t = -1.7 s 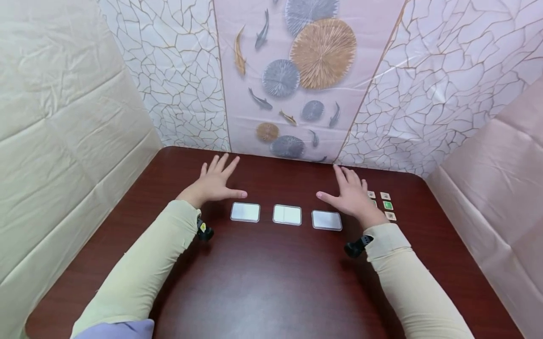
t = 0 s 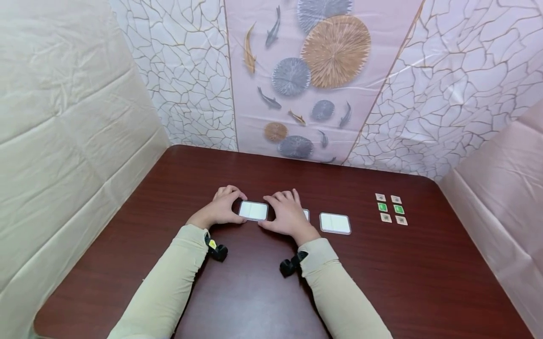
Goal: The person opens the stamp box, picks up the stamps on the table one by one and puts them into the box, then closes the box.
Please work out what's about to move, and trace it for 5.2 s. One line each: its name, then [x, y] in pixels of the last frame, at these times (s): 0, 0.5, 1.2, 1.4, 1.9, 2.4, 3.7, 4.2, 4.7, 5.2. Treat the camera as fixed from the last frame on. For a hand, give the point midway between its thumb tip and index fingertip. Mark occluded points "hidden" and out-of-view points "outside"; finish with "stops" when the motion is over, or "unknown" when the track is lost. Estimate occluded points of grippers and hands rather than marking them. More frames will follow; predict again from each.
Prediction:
clear plastic box lid: [254, 210] [253, 210] [259, 193] stops
clear plastic box lid: [305, 216] [305, 216] [305, 216] [305, 216] [305, 216] [305, 216] [296, 217] [300, 214] [299, 194] [296, 196]
left hand: [252, 209] [252, 210] [250, 209] [250, 209] [250, 209] [251, 207] [293, 216] stops
right hand: [268, 209] [264, 210] [270, 193] [270, 191] [268, 190] [277, 186] [306, 218] [310, 213] [311, 195] [308, 196]

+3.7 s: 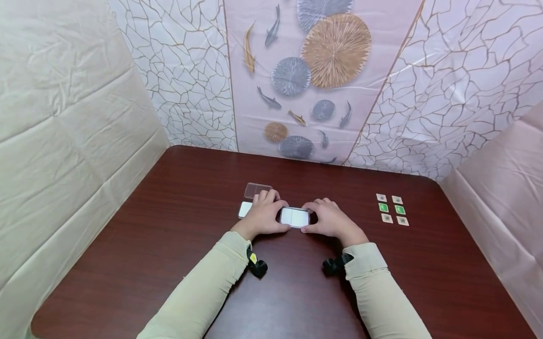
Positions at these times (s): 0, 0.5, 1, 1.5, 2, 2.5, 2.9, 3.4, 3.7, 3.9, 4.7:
clear plastic box lid: [295, 218] [300, 215] [299, 194] stops
clear plastic box lid: [332, 225] [332, 225] [332, 225] [332, 225] [332, 225] [332, 225] [332, 225] [338, 225] [338, 223] [341, 213] [333, 205]
left hand: [293, 216] [293, 216] [292, 215] [292, 215] [292, 215] [295, 214] [319, 219] [327, 222] stops
right hand: [306, 219] [310, 213] [311, 196] [309, 196] [310, 197] [321, 194] [341, 217] [341, 223] [342, 222] [345, 214] [339, 202]

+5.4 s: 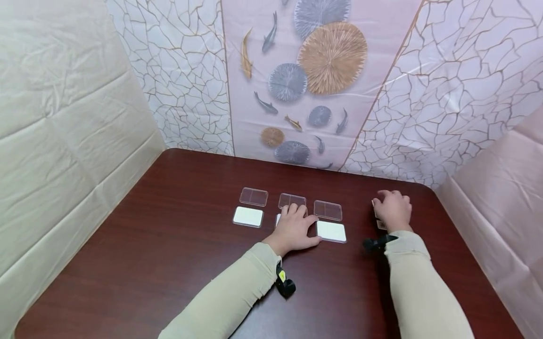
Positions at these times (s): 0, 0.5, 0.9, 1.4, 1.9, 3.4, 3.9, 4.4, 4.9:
beige postage stamp: [376, 204] [375, 204] [375, 204] [375, 205] [367, 203] [324, 226] stops

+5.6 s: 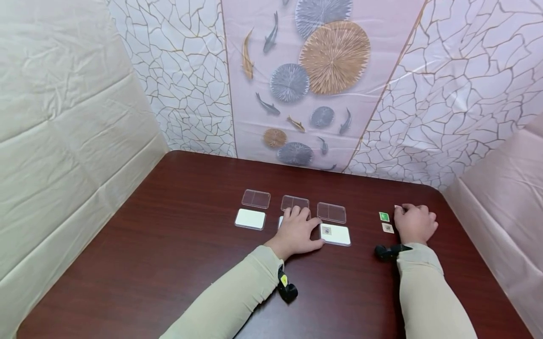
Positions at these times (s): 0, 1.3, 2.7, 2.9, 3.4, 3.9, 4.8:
beige postage stamp: [397, 207] [404, 211] [343, 230] stops
right hand: [405, 206] [414, 204] [350, 226] [347, 227] [344, 228] [346, 220] [342, 210]

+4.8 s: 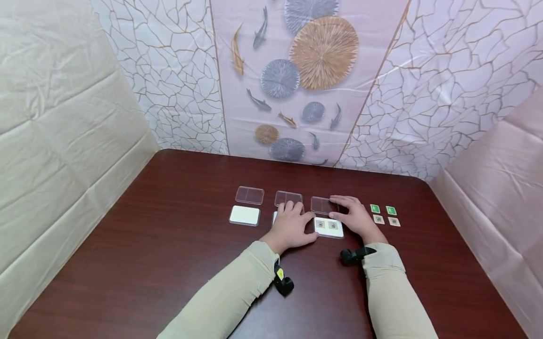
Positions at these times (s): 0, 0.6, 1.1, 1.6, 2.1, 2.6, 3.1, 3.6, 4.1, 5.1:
clear plastic box lid: [325, 206] [328, 209] [331, 218] [328, 225] stops
left hand: [321, 223] [320, 224] [320, 224] [320, 222] [320, 224] [320, 224] [321, 224] [321, 224] [312, 221] [284, 218]
right hand: [334, 204] [337, 209] [340, 220] [338, 225] [338, 227] [338, 227] [339, 227] [339, 227] [375, 207] [382, 206]

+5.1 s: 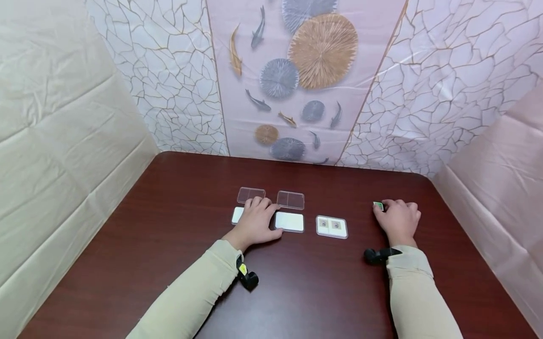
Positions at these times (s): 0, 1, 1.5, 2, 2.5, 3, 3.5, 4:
green postage stamp: [378, 205] [377, 205] [365, 208] [337, 207] [310, 211] [284, 219] [279, 220] [279, 219]
right hand: [384, 204] [381, 201] [374, 199] [346, 203] [318, 208] [290, 214] [286, 212] [285, 213]

